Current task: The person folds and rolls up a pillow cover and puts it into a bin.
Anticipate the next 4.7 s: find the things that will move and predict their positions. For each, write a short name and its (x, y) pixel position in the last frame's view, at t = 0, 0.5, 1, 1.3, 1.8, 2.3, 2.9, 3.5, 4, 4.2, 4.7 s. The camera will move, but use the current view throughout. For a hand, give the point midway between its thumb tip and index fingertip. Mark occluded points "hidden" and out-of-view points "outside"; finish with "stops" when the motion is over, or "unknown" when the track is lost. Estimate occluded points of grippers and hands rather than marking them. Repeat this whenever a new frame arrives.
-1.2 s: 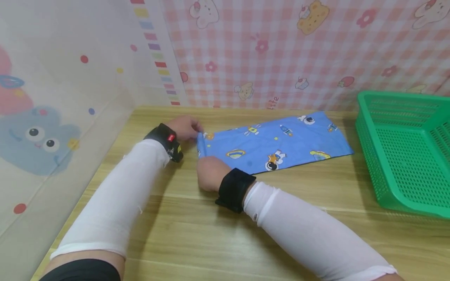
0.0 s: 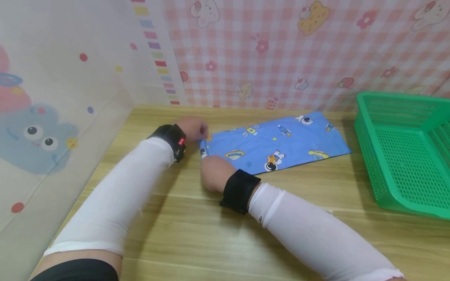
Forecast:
right hand: (208, 175) (208, 175) (213, 172) (216, 173) (215, 172) (214, 175) (219, 175) (216, 174) (213, 179) (215, 177) (223, 174)

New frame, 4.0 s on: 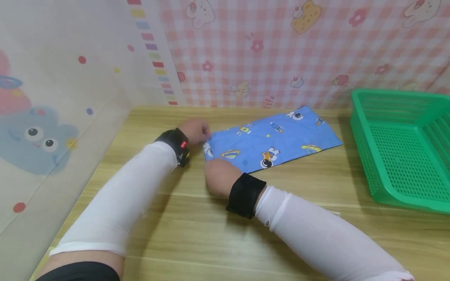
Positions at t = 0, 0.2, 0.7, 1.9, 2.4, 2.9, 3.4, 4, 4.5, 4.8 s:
right hand: (211, 177) (213, 175) (221, 172) (220, 173) (230, 172) (226, 170) (223, 172) (231, 171) (236, 170) (232, 169)

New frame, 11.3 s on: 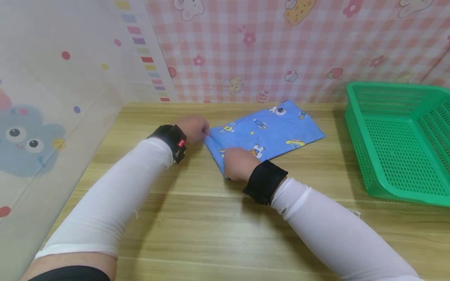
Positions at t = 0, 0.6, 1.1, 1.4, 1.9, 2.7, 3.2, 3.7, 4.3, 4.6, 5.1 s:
right hand: (227, 167) (229, 168) (229, 168) (229, 169) (230, 170) (221, 165) (226, 170) (232, 172) (226, 172) (229, 170) (237, 170)

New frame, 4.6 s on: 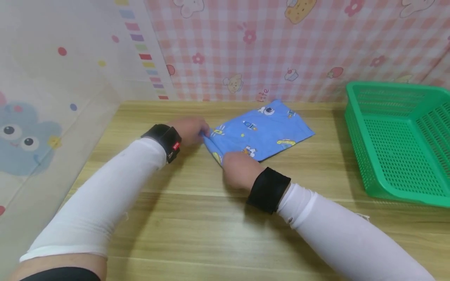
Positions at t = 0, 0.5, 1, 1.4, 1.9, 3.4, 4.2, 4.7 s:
left hand: (206, 140) (209, 138) (211, 139) (209, 142) (210, 144) (212, 149) (217, 149) (221, 147)
right hand: (228, 169) (236, 169) (229, 169) (227, 167) (233, 166) (229, 176) (242, 171) (245, 166)

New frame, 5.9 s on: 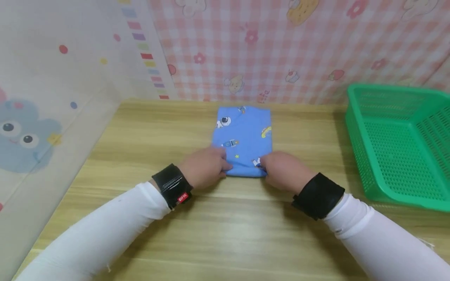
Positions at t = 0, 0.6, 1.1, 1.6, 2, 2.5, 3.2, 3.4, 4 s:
left hand: (228, 172) (225, 166) (220, 170) (221, 163) (222, 161) (222, 166) (221, 158) stops

